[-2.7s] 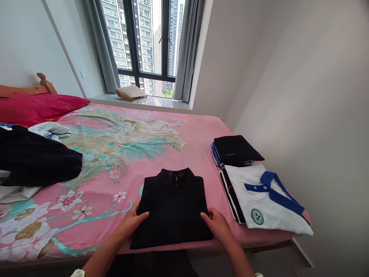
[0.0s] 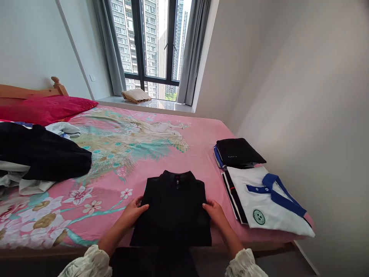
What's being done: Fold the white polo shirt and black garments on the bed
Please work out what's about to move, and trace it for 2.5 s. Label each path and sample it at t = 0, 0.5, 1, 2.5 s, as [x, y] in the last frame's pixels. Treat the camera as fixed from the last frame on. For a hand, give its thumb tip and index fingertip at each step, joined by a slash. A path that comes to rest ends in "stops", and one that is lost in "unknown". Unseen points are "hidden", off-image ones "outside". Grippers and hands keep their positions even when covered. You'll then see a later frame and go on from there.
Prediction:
left hand: [152, 201]/[149, 193] [165, 198]/[164, 185] [156, 180]/[162, 175] [146, 208]/[143, 215]
right hand: [204, 199]/[204, 197] [186, 197]/[188, 185] unknown

